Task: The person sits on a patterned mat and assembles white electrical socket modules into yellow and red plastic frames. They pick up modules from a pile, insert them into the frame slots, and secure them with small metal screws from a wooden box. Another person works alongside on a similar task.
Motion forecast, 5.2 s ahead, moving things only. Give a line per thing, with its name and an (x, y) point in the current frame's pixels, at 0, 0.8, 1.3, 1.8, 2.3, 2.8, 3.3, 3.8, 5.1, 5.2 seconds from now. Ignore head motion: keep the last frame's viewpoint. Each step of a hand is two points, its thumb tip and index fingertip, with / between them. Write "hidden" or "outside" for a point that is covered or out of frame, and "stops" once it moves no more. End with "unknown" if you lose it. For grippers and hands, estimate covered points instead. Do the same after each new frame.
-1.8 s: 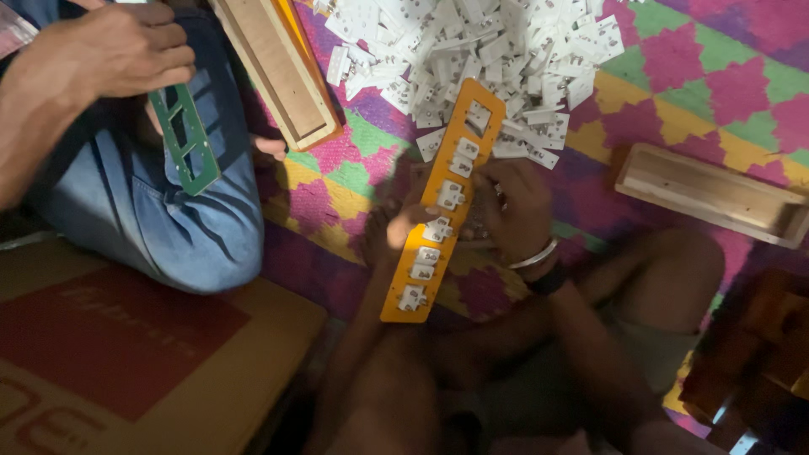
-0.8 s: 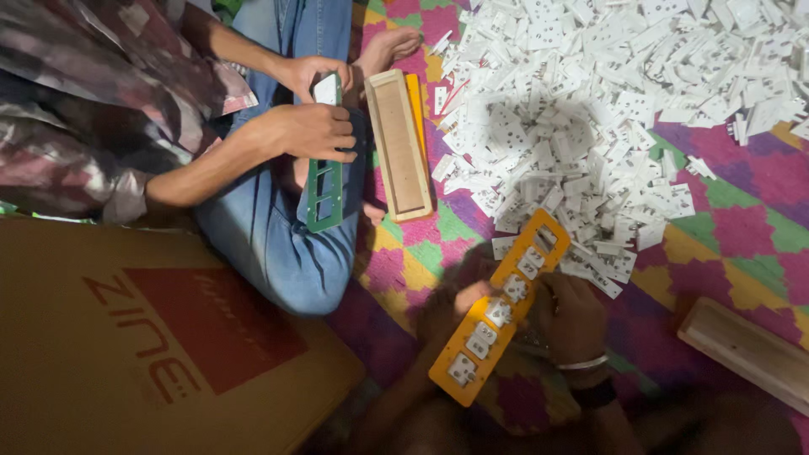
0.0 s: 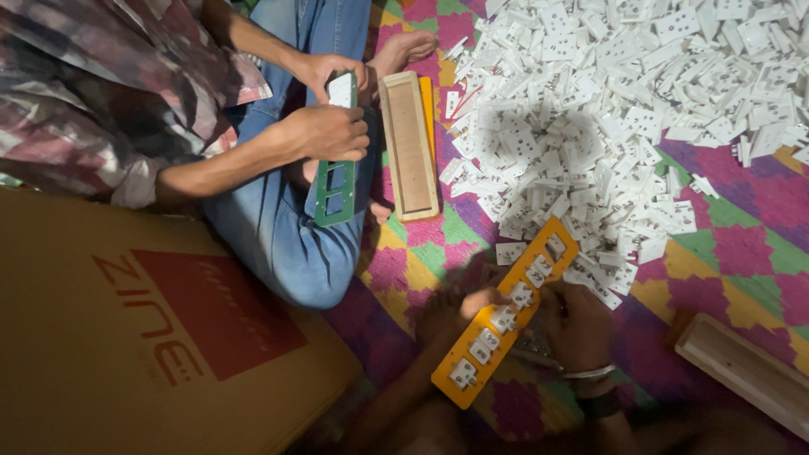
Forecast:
left hand: (484, 304)/(507, 308) (477, 308)/(504, 312) (477, 307)/(504, 312) (474, 305)/(502, 312) (473, 304)/(502, 311) (476, 301)/(504, 311) (493, 307)/(517, 323) (495, 306)/(521, 312) (489, 295)/(526, 318) (481, 289)/(514, 303)
right hand: (544, 293)/(548, 287) (548, 287)/(553, 294) (550, 289)/(556, 293) (550, 292)/(552, 284) (550, 293)/(553, 285) (552, 294)/(552, 285) (559, 297)/(561, 287) (549, 295)/(557, 287) (545, 327)/(552, 285) (561, 335)/(548, 294)

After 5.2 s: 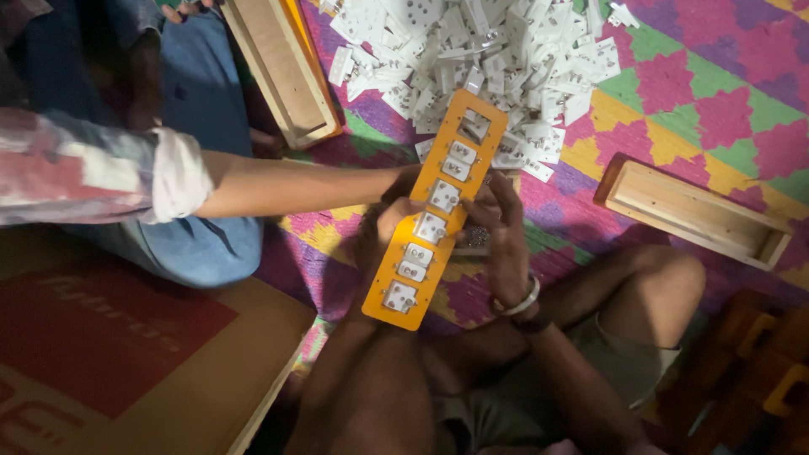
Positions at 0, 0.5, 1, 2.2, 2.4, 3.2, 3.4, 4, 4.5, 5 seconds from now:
yellow plastic switchboard frame: (436, 210) (439, 209) (435, 211) (442, 220) (444, 223) (449, 227) (448, 226) (448, 228) (466, 225) (466, 221)
left hand: (413, 197)/(451, 202) (426, 200)/(462, 209) (425, 206)/(457, 214) (433, 227)/(454, 231) (444, 227)/(452, 230) (446, 239)/(459, 168) (451, 238)/(461, 171) (451, 235)/(459, 172) (468, 230)/(485, 161) (469, 229)/(491, 155)
right hand: (499, 226)/(480, 185) (478, 235)/(474, 201) (482, 245)/(480, 209) (502, 219)/(496, 205) (506, 186)/(503, 173) (482, 168)/(481, 160) (476, 172)/(481, 163) (476, 173)/(486, 166) (502, 152)/(514, 148) (510, 149)/(521, 145)

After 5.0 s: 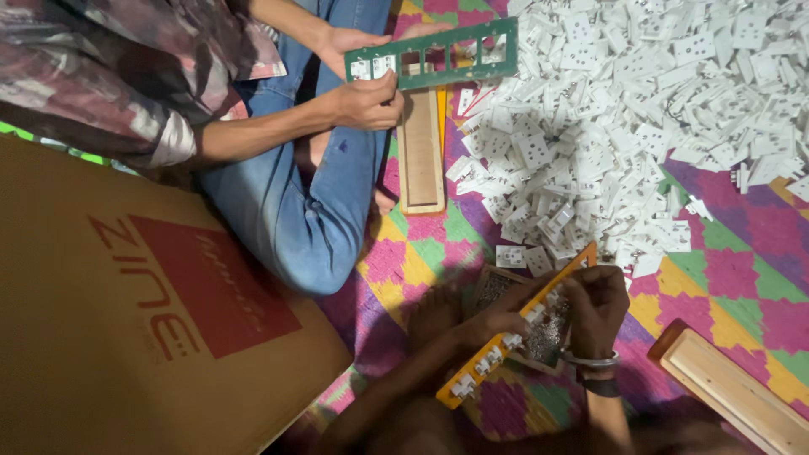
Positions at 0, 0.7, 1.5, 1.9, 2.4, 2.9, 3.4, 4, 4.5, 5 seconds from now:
yellow plastic switchboard frame: (518, 326) (518, 327) (512, 321) (507, 323) (512, 324) (514, 324) (513, 321) (515, 328) (517, 331) (535, 309)
left hand: (524, 333)/(560, 276) (525, 331)/(555, 280) (503, 327)/(499, 299) (496, 323)/(496, 293) (511, 324)/(522, 301) (523, 323)/(538, 293) (518, 321)/(532, 290) (528, 328)/(540, 297) (528, 334)/(540, 300) (535, 343)/(571, 301)
right hand: (576, 278)/(586, 278) (578, 276)/(591, 281) (526, 350)/(529, 334) (525, 351)/(527, 341) (581, 313)/(586, 309) (553, 301)/(553, 291) (546, 296)/(555, 291) (556, 296)/(577, 291) (554, 298)/(578, 291) (639, 301)/(619, 311)

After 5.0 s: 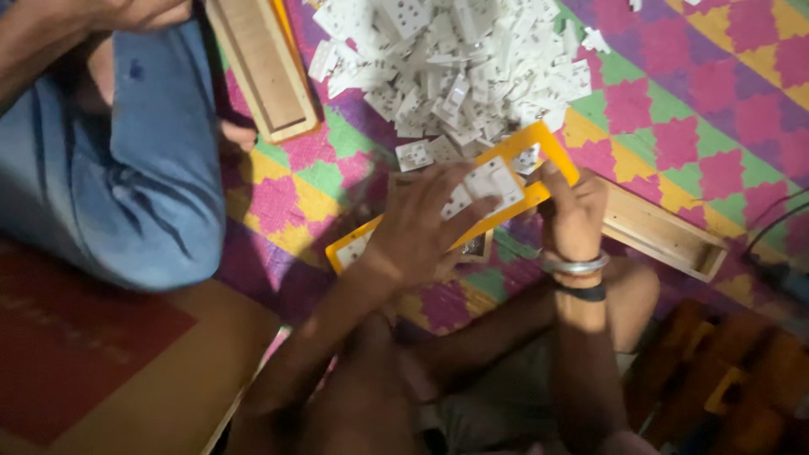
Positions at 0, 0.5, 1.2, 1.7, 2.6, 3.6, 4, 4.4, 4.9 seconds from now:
yellow plastic switchboard frame: (453, 207) (375, 232) (398, 226) (390, 207) (395, 204) (408, 209) (405, 208) stops
white socket module: hidden (548, 126) (482, 192) (470, 172) (469, 166) (478, 173) stops
wooden box of screws: (440, 217) (440, 217) (440, 217) (440, 217) (465, 222) (471, 224) (465, 223) (461, 233) (461, 233)
left hand: (460, 243)/(485, 192) (406, 234)/(377, 182) (424, 232)/(419, 178) (410, 217)/(395, 160) (418, 227)/(398, 168) (431, 208)/(409, 163) (427, 210)/(408, 162) (429, 217)/(406, 162) (425, 223)/(410, 165)
right hand: (550, 166)/(533, 182) (542, 127)/(569, 99) (494, 199)/(501, 191) (512, 190)/(518, 199) (451, 258)/(449, 229) (441, 248)/(439, 226) (449, 240)/(448, 233) (501, 204)/(498, 198) (487, 199)/(488, 195)

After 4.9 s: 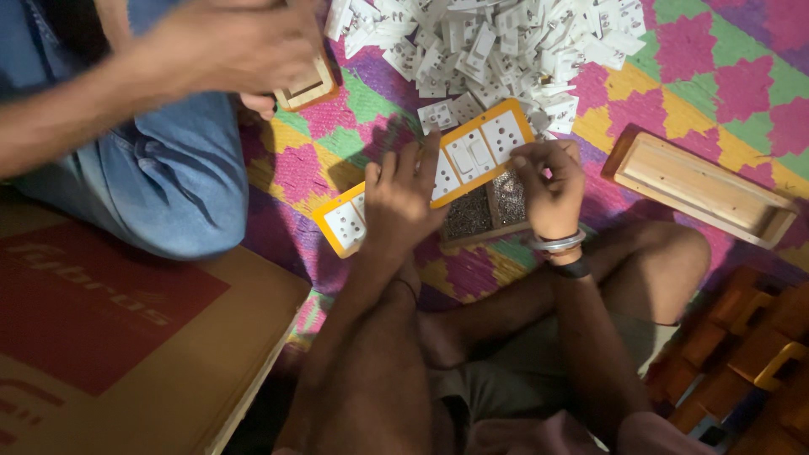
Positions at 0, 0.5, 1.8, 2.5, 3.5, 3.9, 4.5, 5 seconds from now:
yellow plastic switchboard frame: (425, 178) (422, 173) (431, 191) (432, 198) (440, 197) (445, 201) (457, 209) (404, 197)
white socket module: (503, 136) (495, 123) (511, 157) (516, 174) (524, 174) (525, 179) (508, 155) (463, 124)
left hand: (450, 189)/(432, 127) (447, 183)/(419, 126) (448, 200)/(440, 145) (445, 213)/(448, 155) (458, 212)/(454, 154) (461, 222)/(462, 157) (466, 223)/(509, 171) (391, 179)/(435, 186)
right hand: (516, 162)/(518, 157) (518, 166)/(533, 150) (538, 188)/(531, 187) (527, 164)/(528, 157) (520, 159)/(530, 150) (552, 156)/(545, 153) (554, 154)/(541, 170) (497, 215)/(494, 204)

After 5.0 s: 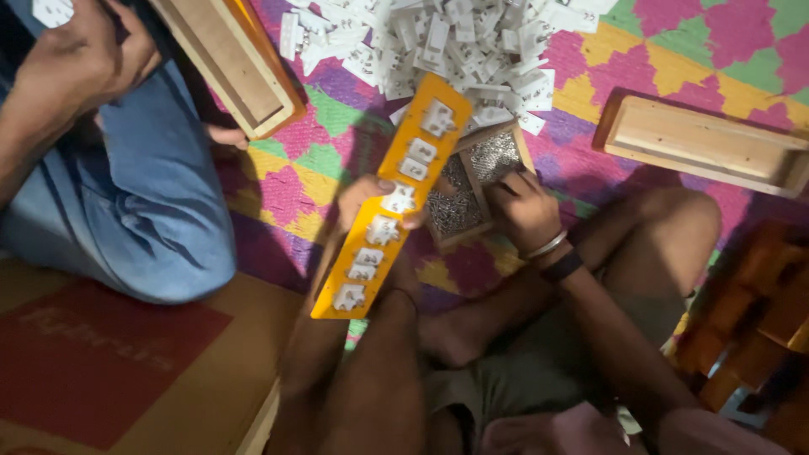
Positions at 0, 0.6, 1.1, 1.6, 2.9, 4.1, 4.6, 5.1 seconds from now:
yellow plastic switchboard frame: (392, 202) (404, 210) (405, 208) (399, 207) (397, 204) (412, 206) (420, 215) (421, 217)
white socket module: (439, 119) (452, 132) (452, 127) (441, 126) (438, 119) (461, 127) (480, 141) (479, 144)
left hand: (374, 187)/(422, 185) (397, 191)/(453, 178) (402, 189)/(448, 172) (388, 188)/(447, 175) (386, 185)/(440, 171) (415, 184)/(460, 180) (431, 195)/(467, 148) (437, 202)/(465, 133)
right hand: (492, 204)/(487, 193) (487, 141)/(480, 138) (473, 138)/(470, 136) (458, 138)/(475, 136) (437, 214)/(445, 148) (494, 198)/(497, 195) (489, 137)/(485, 127) (486, 131)/(488, 122)

